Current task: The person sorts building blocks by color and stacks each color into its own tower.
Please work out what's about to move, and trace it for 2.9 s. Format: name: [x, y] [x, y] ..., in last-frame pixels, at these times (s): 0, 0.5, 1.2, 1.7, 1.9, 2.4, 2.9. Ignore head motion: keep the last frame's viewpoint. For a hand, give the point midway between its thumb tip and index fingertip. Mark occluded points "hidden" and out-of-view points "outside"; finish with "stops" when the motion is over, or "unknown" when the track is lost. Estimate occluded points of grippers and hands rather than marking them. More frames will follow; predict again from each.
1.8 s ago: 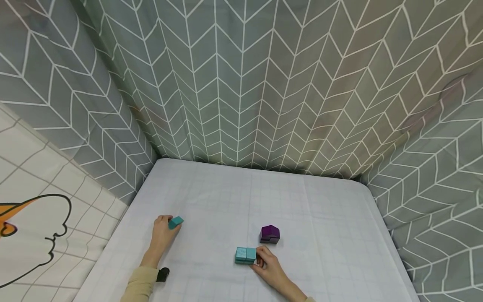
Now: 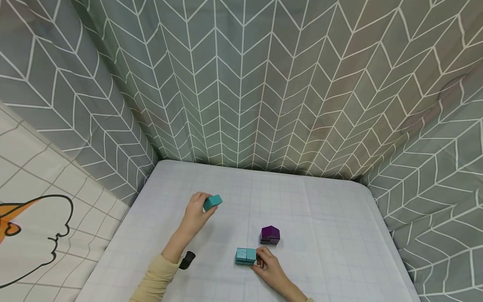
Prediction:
teal triangular block: [213, 202] [229, 211] [245, 241] [247, 249] stops
left hand: [211, 204] [229, 213] [247, 244] [248, 254] stops

